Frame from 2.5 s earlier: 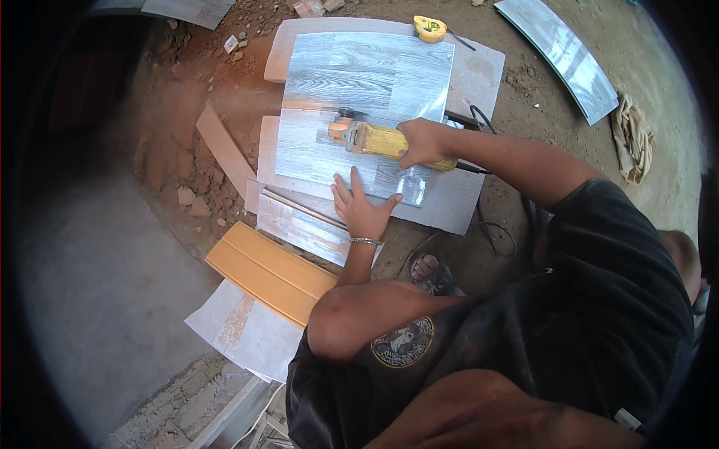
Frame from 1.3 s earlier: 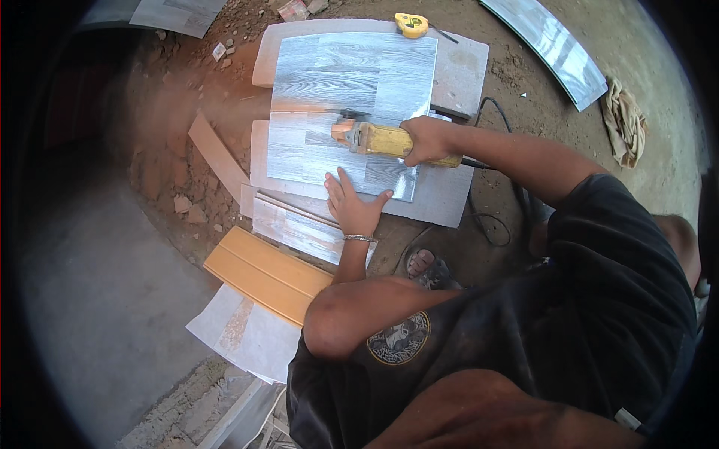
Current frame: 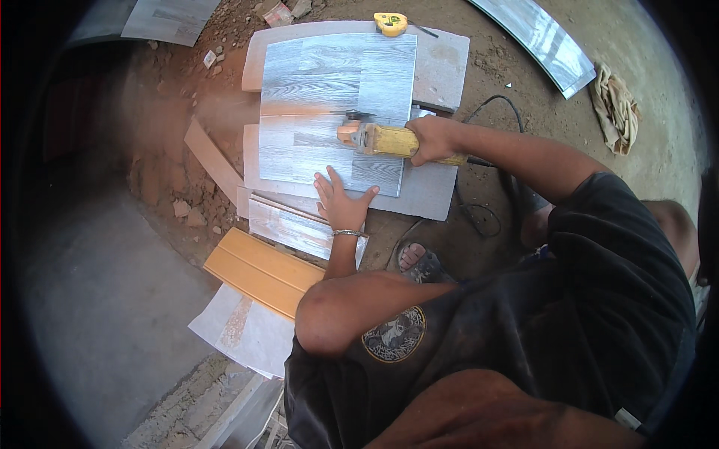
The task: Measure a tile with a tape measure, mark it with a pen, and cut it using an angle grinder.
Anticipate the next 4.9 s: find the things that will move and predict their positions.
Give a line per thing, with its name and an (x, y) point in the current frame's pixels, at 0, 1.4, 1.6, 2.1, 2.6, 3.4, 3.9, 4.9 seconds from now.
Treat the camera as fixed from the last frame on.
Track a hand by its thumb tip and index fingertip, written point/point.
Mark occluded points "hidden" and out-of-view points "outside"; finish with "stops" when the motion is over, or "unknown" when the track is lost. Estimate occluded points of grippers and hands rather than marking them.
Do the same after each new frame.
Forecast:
yellow angle grinder: (394, 140) hidden (419, 145) (427, 146) (464, 149) (287, 126) (279, 131) (277, 133)

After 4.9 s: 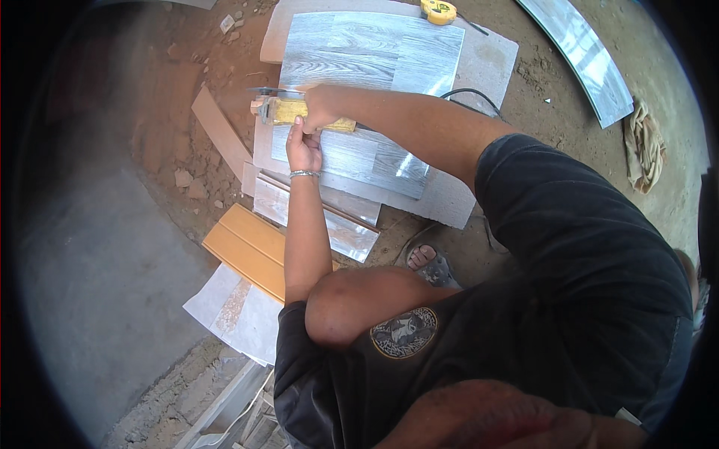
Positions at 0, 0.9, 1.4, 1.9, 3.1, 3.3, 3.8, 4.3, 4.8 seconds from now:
yellow angle grinder: (294, 112) (298, 113) (307, 114) (322, 117) (346, 120) (346, 121) (360, 123) (373, 126) (386, 130)
left hand: (296, 116)/(305, 117) (300, 117)/(311, 117) (308, 118)/(319, 121) (326, 121)/(331, 129) (352, 128)/(354, 138) (353, 127)/(351, 141) (364, 131)/(365, 142) (380, 135)/(376, 148) (381, 177)/(357, 163)
right hand: (307, 130)/(320, 117) (313, 132)/(326, 119) (319, 136)/(336, 121) (336, 139)/(352, 123) (362, 143)/(376, 126) (364, 145)/(377, 124) (376, 149)/(388, 127) (392, 150)/(401, 132) (405, 154)/(412, 129)

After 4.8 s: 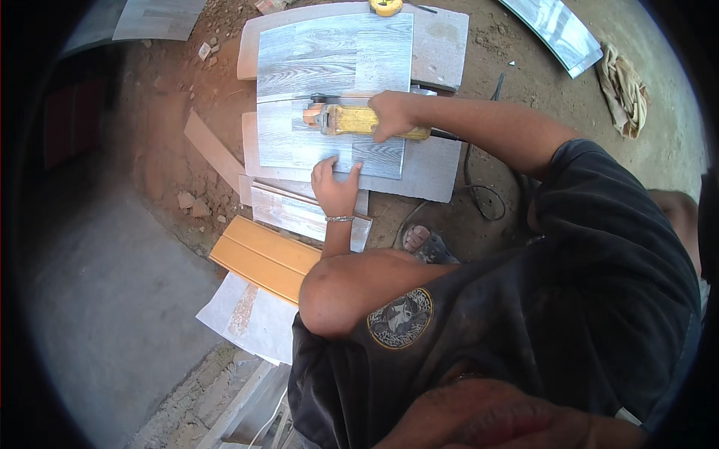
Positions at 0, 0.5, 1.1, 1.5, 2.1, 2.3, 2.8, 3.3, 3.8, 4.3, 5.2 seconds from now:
yellow angle grinder: (358, 120) (369, 121) (378, 119) (390, 121) (402, 122) (406, 123) (422, 126) (426, 126) (429, 128) (431, 127) outside
right hand: (379, 139)/(384, 116) (389, 140)/(393, 117) (398, 139)/(404, 120) (410, 142)/(414, 120) (422, 145)/(421, 125) (426, 144)/(425, 124) (445, 145)/(443, 126) (447, 149)/(446, 129) (452, 148)/(450, 129) (452, 150)/(451, 130) outside

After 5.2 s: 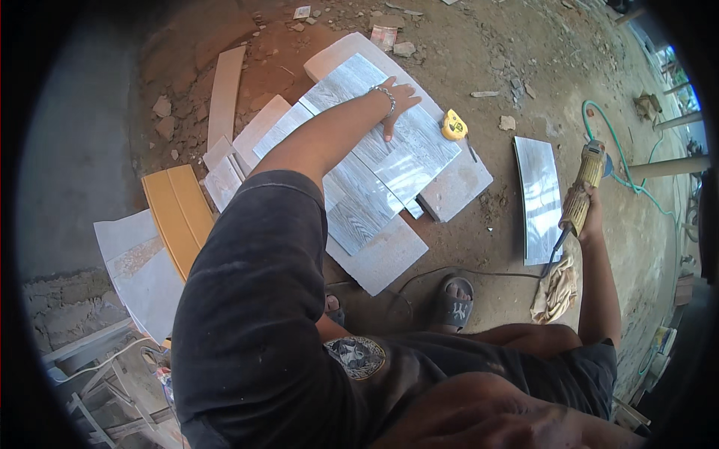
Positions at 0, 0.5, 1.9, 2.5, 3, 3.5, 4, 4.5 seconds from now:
yellow angle grinder: (586, 180) (583, 186) (580, 196) (558, 153) (560, 154) (562, 158) stops
gray wood-grain tile piece: (384, 126) (384, 134) (394, 67) stops
gray wood-grain tile piece: (340, 189) (340, 189) (340, 189) (323, 177) (302, 175) (305, 182) (335, 189) (338, 182)
left hand: (383, 137)/(418, 101) (385, 118)/(396, 103) (362, 106)/(341, 102) (399, 236)/(392, 213) (343, 184)/(338, 177) (330, 153)/(322, 150) (376, 219)/(375, 210) (373, 200)/(370, 188)
right hand: (585, 182)/(574, 187) (585, 184)/(572, 188) (582, 195)/(569, 194) (561, 152)/(546, 151) (564, 149)/(550, 147) (565, 156)/(550, 154) (566, 159)/(552, 156) (561, 164)/(548, 164)

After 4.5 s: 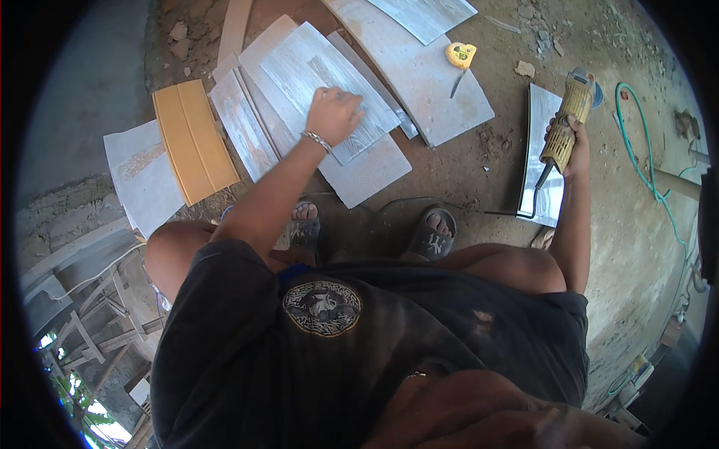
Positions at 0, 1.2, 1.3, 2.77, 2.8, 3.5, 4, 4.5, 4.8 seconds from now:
yellow angle grinder: (571, 116) (326, 58) (323, 57) (327, 59) (327, 59) (327, 58) (325, 65) (335, 74) (343, 83)
left hand: (361, 113)/(359, 101) (326, 126)/(289, 79) (326, 126)/(289, 79) (329, 126)/(293, 79) stops
right hand: (571, 117)/(558, 115) (322, 74)/(338, 68) (319, 75)/(335, 68) (325, 77)/(343, 69) (325, 77)/(343, 68) (323, 75)/(342, 67) (323, 86)/(340, 80) (333, 97)/(352, 88) (342, 106)/(360, 96)

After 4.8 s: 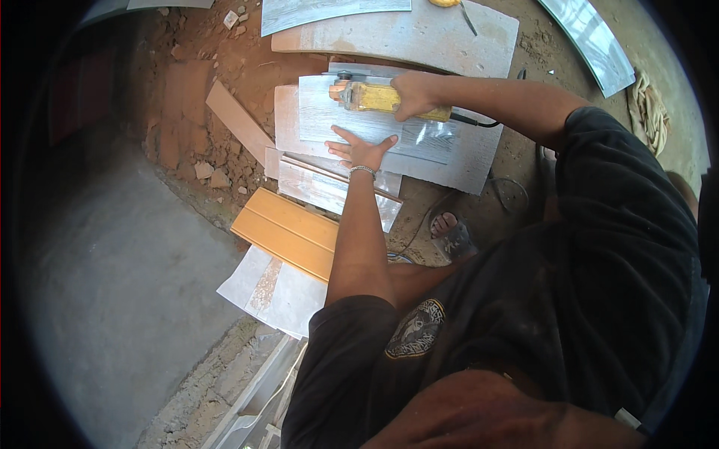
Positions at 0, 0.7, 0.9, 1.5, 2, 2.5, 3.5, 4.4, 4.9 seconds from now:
yellow angle grinder: (383, 98) (423, 103) (429, 105) (448, 111) (460, 114) (469, 117) (479, 119) (455, 111) (475, 116)
right hand: (401, 117)/(406, 96) (441, 125)/(444, 106) (446, 125)/(449, 109) (467, 135)/(468, 118) (476, 141)/(474, 122) (487, 144)/(484, 126) (496, 145)/(495, 129) (471, 138)/(477, 124) (491, 143)/(493, 129)

